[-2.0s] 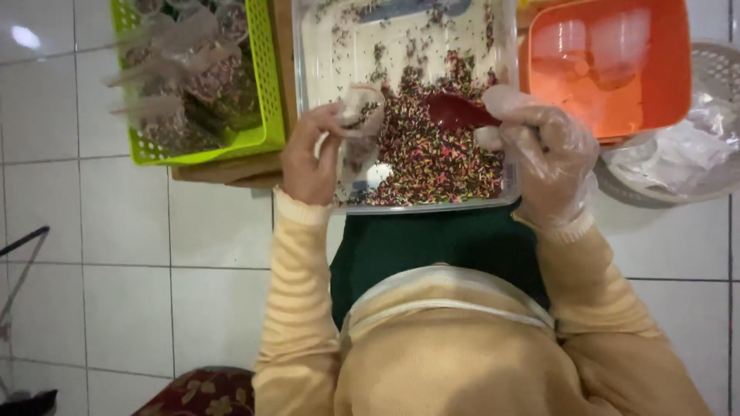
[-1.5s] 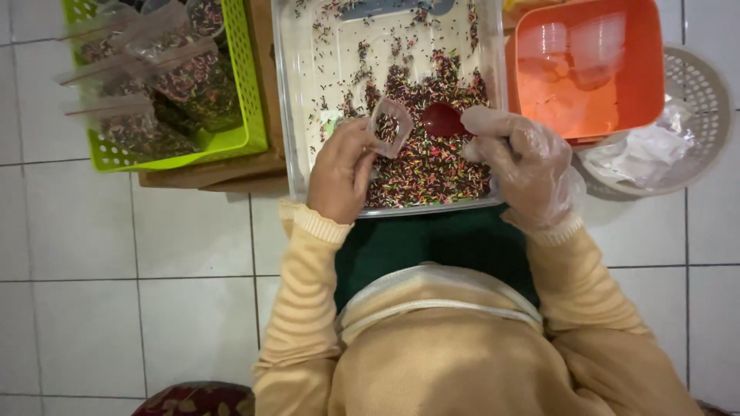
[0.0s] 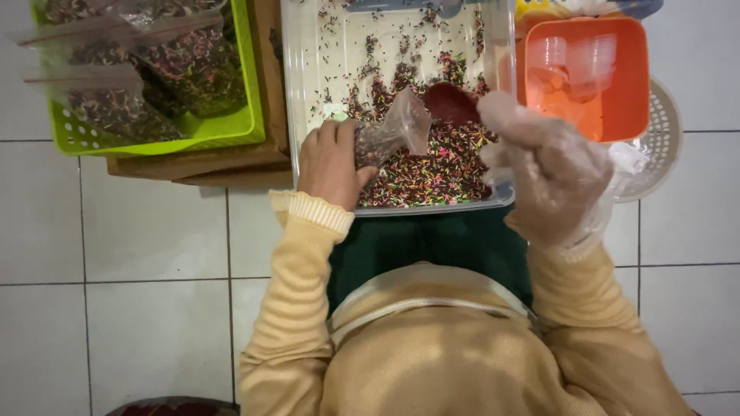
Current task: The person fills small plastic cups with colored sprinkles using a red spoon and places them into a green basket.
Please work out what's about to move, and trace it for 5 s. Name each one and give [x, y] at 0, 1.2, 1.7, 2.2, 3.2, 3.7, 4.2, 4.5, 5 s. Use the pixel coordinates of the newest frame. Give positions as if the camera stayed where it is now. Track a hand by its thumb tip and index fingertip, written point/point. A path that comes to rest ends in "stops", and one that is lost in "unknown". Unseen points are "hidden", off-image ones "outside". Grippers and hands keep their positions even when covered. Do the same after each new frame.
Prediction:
red plastic spoon: [460, 109] [472, 98] [450, 113] [479, 109] [461, 121] [466, 102] [455, 119] [467, 121] [479, 80]
small clear zip bag of sprinkles: [393, 131] [410, 120] stops
left hand: [375, 173]/[354, 125] [425, 152]/[409, 90] stops
right hand: [527, 129]/[507, 134] [538, 104]/[510, 106] [493, 119]/[497, 110] [535, 111]/[517, 107] [482, 123]/[493, 135] [512, 124]/[495, 113] [497, 122]/[478, 113] [510, 119]/[501, 102] [522, 86]/[519, 87]

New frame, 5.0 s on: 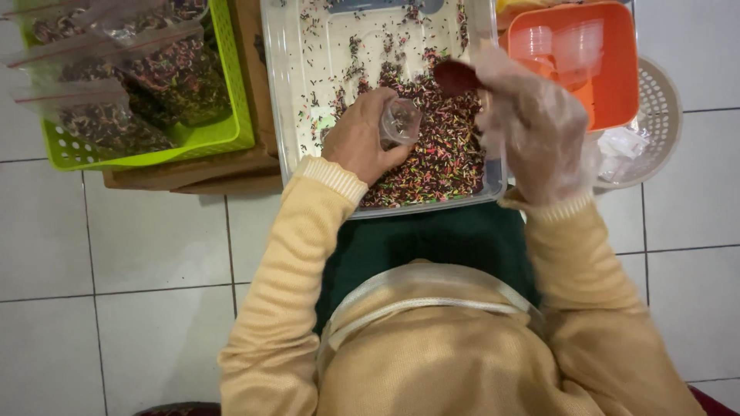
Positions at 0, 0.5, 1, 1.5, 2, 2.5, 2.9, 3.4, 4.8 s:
red plastic spoon: [461, 79] [460, 87] [455, 109] [458, 116] [480, 104] [468, 100] [466, 120] [472, 97] [461, 54]
right hand: [504, 82]/[502, 83] [468, 90]/[480, 91] [510, 116]/[495, 105] [496, 124]/[475, 109] [520, 114]/[504, 94] [503, 119]/[491, 101] [503, 125]/[494, 101] [494, 116]/[497, 103] [527, 87]/[511, 82]

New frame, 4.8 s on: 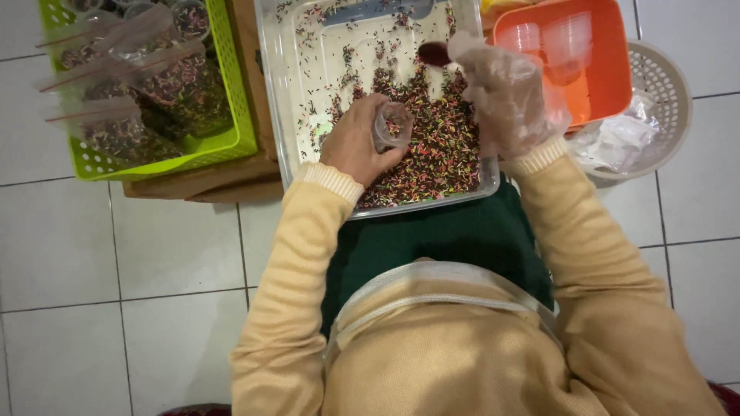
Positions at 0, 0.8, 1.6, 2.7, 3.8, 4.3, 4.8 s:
red plastic spoon: [438, 54] [435, 91] [436, 84] [453, 61] [454, 109] [447, 105] [444, 109]
right hand: [505, 82]/[488, 78] [494, 83]/[474, 91] [482, 82]/[472, 78] [446, 61]/[502, 47] [503, 113]/[496, 98] [493, 109]/[479, 112] [498, 113]/[482, 110]

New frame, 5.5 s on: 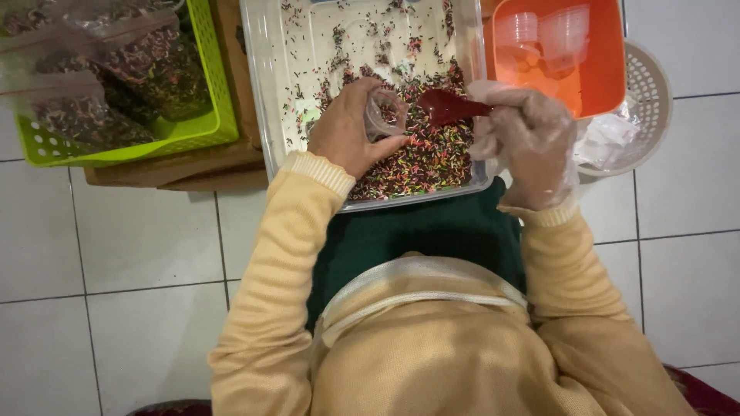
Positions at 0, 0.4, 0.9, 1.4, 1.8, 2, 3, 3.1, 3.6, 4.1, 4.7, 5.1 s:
red plastic spoon: [453, 107] [431, 100] [443, 100] [450, 86] [451, 107] [454, 99] [450, 92] [432, 92] [442, 109] [434, 101] [452, 102] [434, 98]
right hand: [508, 102]/[489, 108] [492, 106]/[478, 109] [496, 100]/[474, 99] [497, 99]/[483, 101] [508, 104]/[486, 105] [512, 102]/[495, 100] [508, 90]/[487, 86] [495, 99]/[476, 98] [483, 106]/[463, 105] [481, 105]/[480, 95] [507, 89]/[488, 101] [501, 102]/[485, 108]

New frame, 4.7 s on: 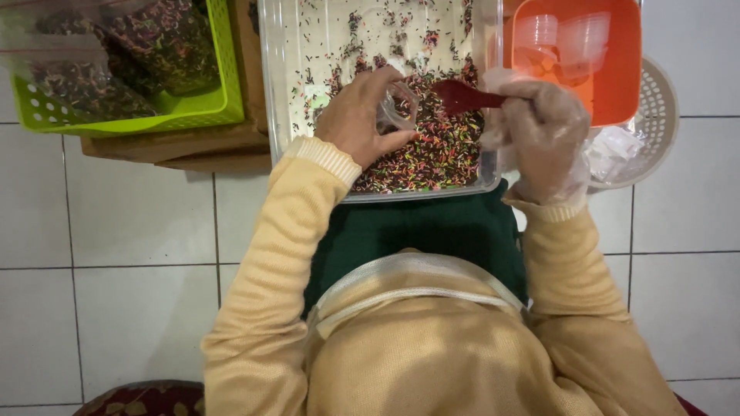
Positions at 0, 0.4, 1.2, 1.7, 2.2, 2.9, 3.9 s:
red plastic spoon: [467, 98] [451, 93] [448, 91] [466, 112] [453, 92] [469, 93] [463, 100]
right hand: [524, 90]/[504, 100] [519, 102]/[503, 107] [511, 102]/[495, 105] [515, 107]/[497, 109] [512, 100]/[501, 105] [525, 92]/[511, 93] [519, 90]/[499, 85]

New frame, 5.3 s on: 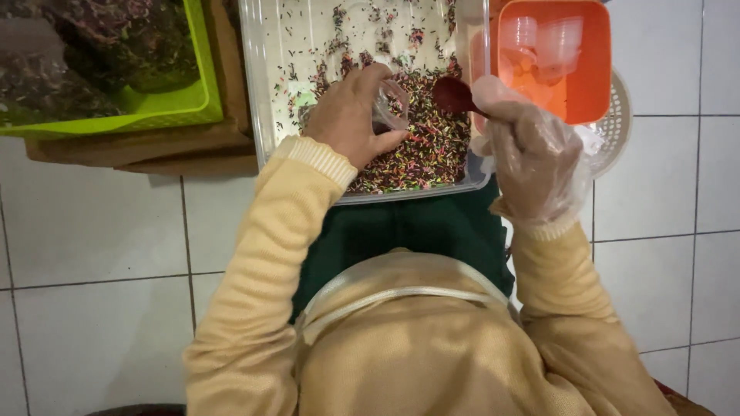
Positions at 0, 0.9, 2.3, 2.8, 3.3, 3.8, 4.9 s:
red plastic spoon: [460, 98] [455, 80] [460, 101] [457, 96] [464, 103] [462, 104] [463, 98]
right hand: [509, 108]/[488, 109] [487, 115]/[484, 109] [495, 101]/[477, 89] [507, 119]/[494, 103] [497, 100]/[486, 108] [527, 119]/[499, 109] [507, 114]/[499, 113]

